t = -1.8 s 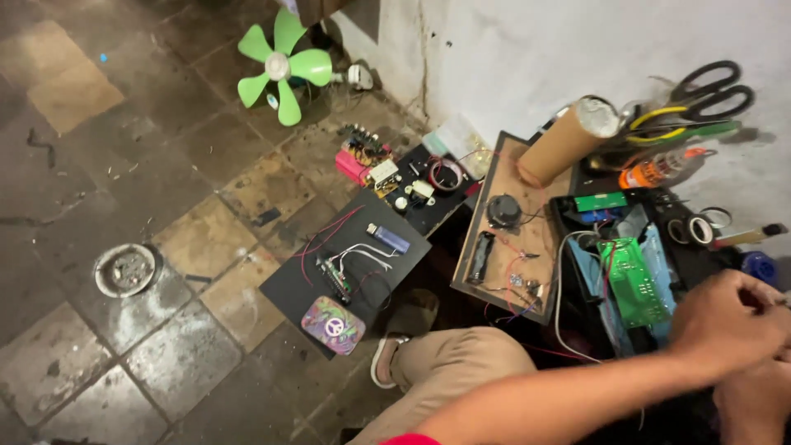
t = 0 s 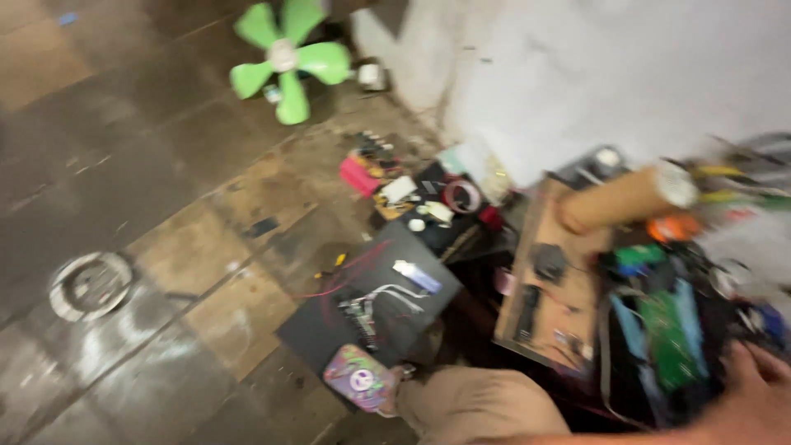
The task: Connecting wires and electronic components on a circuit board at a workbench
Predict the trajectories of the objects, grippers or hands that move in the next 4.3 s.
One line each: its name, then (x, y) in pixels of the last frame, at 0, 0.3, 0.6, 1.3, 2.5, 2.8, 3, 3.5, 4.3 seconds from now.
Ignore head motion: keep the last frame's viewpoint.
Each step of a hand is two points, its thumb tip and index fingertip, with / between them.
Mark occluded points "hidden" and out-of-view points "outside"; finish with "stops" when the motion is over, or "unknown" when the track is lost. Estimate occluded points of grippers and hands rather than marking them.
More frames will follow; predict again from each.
black plastic casing with green circuit board: (667, 346) (667, 346) (667, 346) (667, 349) outside outside outside (738, 397) (686, 371)
left hand: (768, 399)/(751, 377) outside/(744, 420) (736, 413)/(742, 415) (628, 332)/(569, 317) outside/(783, 342) outside/(788, 334) outside/(785, 327) (777, 357)/(776, 356) (756, 417)/(749, 395)
right hand: (753, 357)/(758, 357) (722, 365)/(724, 363) (686, 367)/(699, 360) (729, 376)/(708, 375) outside outside outside outside/(789, 433) (738, 401)/(740, 406)

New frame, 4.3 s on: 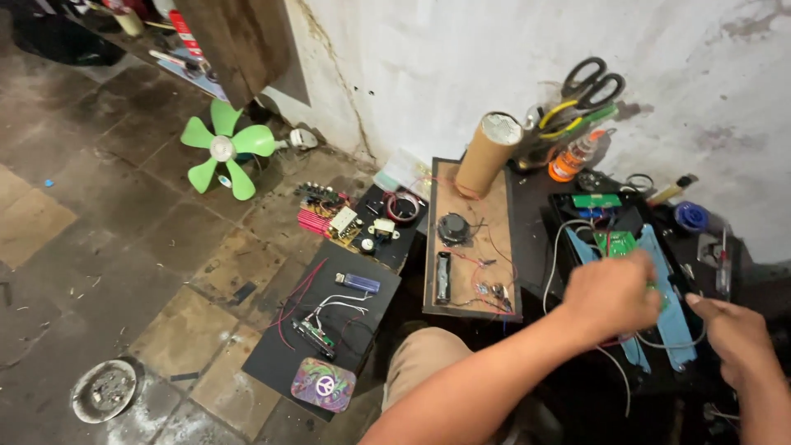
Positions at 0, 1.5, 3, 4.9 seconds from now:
black plastic casing with green circuit board: (633, 287) (631, 273) (590, 273) (585, 271)
left hand: (646, 294)/(645, 279) (585, 252)/(570, 239) (550, 250)/(538, 243) (603, 365)/(605, 358)
right hand: (690, 297)/(699, 303) (691, 290)/(690, 287) (670, 309)/(670, 295) outside

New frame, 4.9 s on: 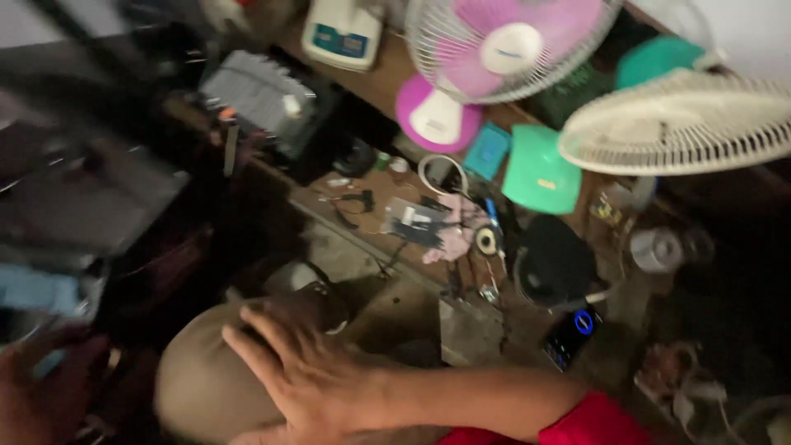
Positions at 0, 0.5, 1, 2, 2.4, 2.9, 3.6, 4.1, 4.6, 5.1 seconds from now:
left hand: (95, 344)/(89, 336) (96, 369)/(103, 360) (543, 383)/(506, 383) outside outside outside outside outside outside outside
right hand: outside/(223, 330) outside (2, 334)/(37, 353) outside outside outside outside outside outside outside

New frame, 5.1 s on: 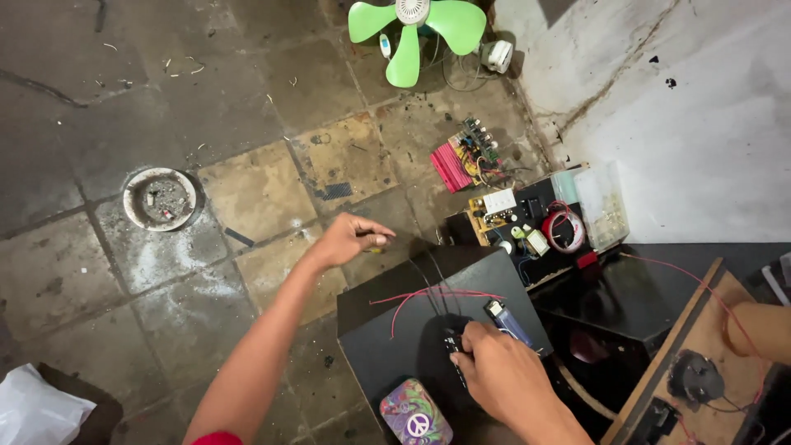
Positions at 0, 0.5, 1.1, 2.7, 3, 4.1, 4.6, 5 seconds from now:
black wire with yellow clips: (426, 257) (482, 263) (683, 428) hidden hidden hidden hidden outside
left hand: (385, 240)/(393, 235) (426, 221)/(449, 216) (654, 287)/(650, 279) outside unknown
right hand: (458, 359)/(474, 356) (470, 362)/(468, 350) (488, 400)/(510, 356) unknown

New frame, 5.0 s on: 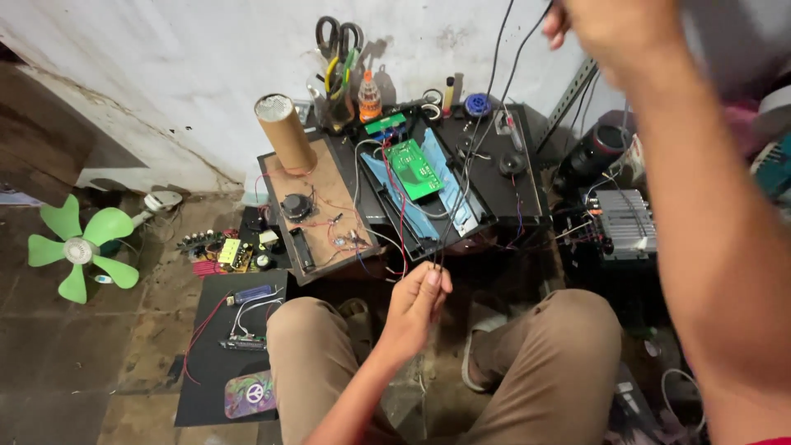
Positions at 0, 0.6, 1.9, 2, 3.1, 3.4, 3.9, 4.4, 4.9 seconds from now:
black wire with yellow clips: (476, 136) (479, 224) (495, 204) (495, 203) (496, 224) (476, 260) (453, 198) (428, 213) (430, 208)
left hand: (435, 272)/(454, 290) (470, 238)/(489, 256) (480, 282)/(498, 300) (481, 284)/(496, 303) (456, 375)/(456, 376) (447, 388)/(439, 372) (451, 212)/(473, 202) (430, 211)/(448, 228) (419, 213)/(443, 216)
right hand: outside (497, 201)/(486, 223) (499, 106)/(491, 113) (500, 109)/(492, 114) (530, 74)/(518, 77) (501, 132)/(491, 143) (456, 214)/(447, 237) (434, 232)/(426, 242) (432, 234)/(422, 231)

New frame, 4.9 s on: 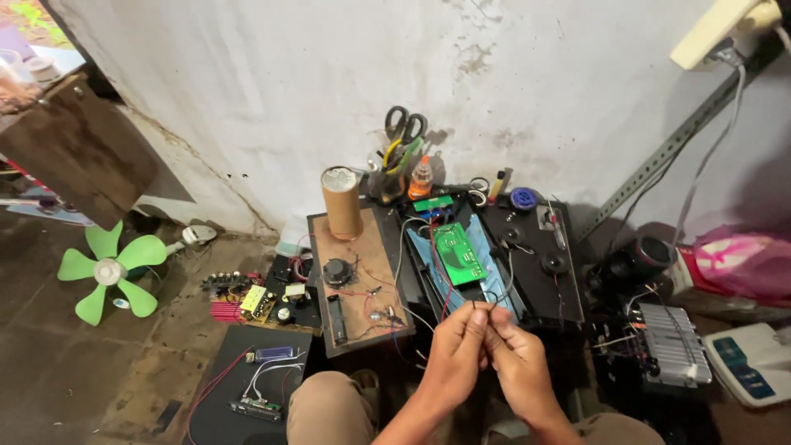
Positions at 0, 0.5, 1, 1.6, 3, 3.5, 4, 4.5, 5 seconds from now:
black wire with yellow clips: (486, 303) (438, 290) (446, 287) (451, 291) (461, 280) (471, 290) (478, 290) (500, 325) (485, 306)
black-handled scissors: (402, 140) (402, 140) (395, 135) (391, 118) (486, 383) (490, 361) (495, 362) (580, 350) (612, 363)
left hand: (481, 311)/(503, 316) (441, 292)/(457, 310) (446, 290)/(462, 307) (450, 292)/(465, 309) (458, 289)/(471, 307) (470, 297)/(480, 314) (478, 298)/(490, 316) (490, 330)/(502, 343) (480, 316)/(491, 333)
right hand: (482, 328)/(470, 322) (435, 149)/(431, 146) (409, 128)/(403, 130) (402, 100)/(401, 97) (482, 401)/(482, 438) (487, 381)/(484, 417) (491, 382)/(493, 421) (554, 388)/(535, 404) (597, 382)/(593, 402)

